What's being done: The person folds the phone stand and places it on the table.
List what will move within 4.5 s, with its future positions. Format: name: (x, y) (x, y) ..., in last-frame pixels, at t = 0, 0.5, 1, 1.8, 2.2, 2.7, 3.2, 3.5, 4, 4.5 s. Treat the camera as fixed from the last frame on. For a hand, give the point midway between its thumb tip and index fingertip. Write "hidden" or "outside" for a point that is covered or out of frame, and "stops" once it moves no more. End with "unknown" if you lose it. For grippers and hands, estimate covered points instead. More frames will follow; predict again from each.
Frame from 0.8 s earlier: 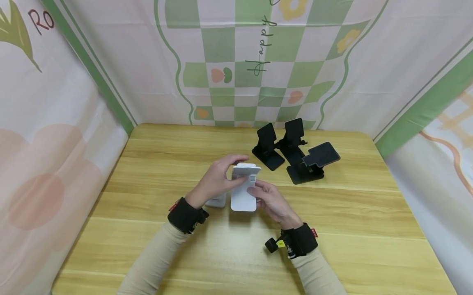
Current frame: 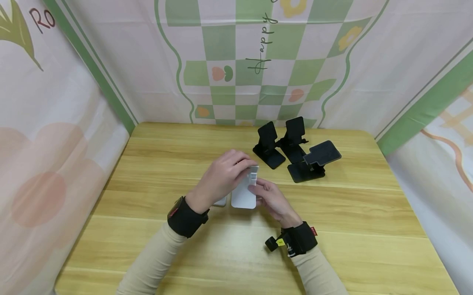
white folding phone stand: (245, 188) (246, 188) (246, 190) (248, 187) (249, 184) stops
left hand: (261, 168) (260, 170) (259, 173) (259, 185) (261, 191) (262, 195) (265, 196) (253, 181) (241, 168) (251, 178)
right hand: (255, 183) (255, 183) (256, 183) (258, 183) (260, 181) (260, 180) (263, 180) stops

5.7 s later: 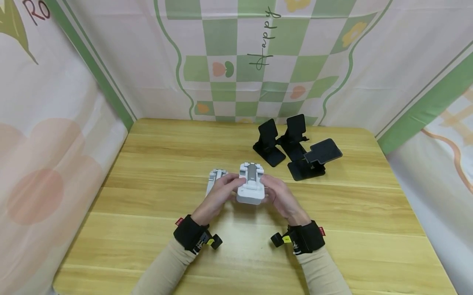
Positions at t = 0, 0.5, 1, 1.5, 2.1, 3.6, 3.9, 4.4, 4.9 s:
white folding phone stand: (251, 184) (252, 183) (252, 184) (251, 184) (250, 185) (202, 183) (192, 183) stops
left hand: (251, 177) (252, 177) (252, 179) (252, 181) (251, 182) (201, 180) (191, 180) stops

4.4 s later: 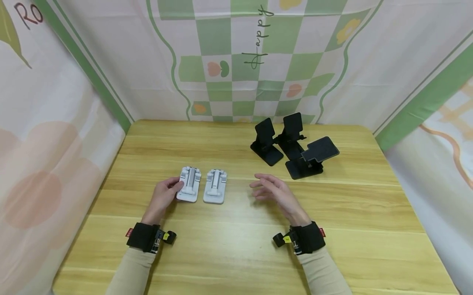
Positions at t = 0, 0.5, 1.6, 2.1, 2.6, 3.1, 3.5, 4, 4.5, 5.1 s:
left hand: (189, 180) (188, 181) (186, 180) (192, 177) (207, 182) (221, 190) (226, 193) (231, 195) (237, 198) (245, 201)
right hand: (267, 178) (266, 179) (270, 177) (297, 170) (326, 151) (343, 142) (345, 143) (332, 149) (330, 148) (342, 144)

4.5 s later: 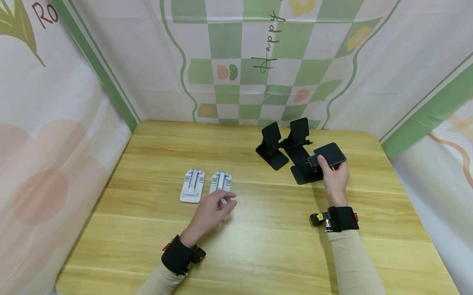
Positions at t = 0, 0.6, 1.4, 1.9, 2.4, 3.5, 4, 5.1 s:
black folding phone stand: (318, 163) (328, 160) (321, 145) (296, 153) (274, 174) (264, 186) stops
left hand: (243, 201) (251, 204) (253, 194) (249, 181) (256, 181) (263, 192) stops
right hand: (337, 154) (349, 150) (339, 135) (312, 144) (284, 164) (273, 177) (270, 181) (271, 183)

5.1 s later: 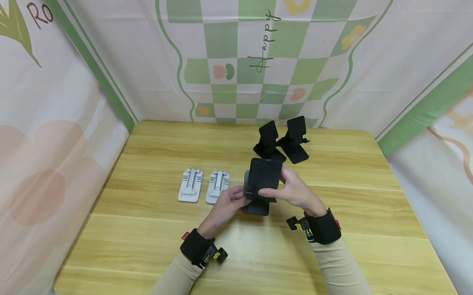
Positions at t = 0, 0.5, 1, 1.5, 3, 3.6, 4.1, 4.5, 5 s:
right hand: (268, 182) (267, 180) (268, 177) (268, 175) (280, 164) (268, 169) (269, 171) (265, 178) (263, 183)

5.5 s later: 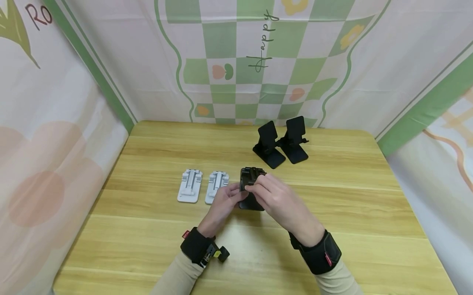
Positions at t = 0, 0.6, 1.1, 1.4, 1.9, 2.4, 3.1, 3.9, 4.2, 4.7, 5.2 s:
left hand: (256, 188) (255, 188) (254, 188) (254, 188) (251, 186) (251, 186) (248, 181) (250, 177) (250, 177) stops
right hand: (258, 192) (257, 196) (258, 189) (270, 172) (276, 166) (271, 172) (272, 173) (270, 175) stops

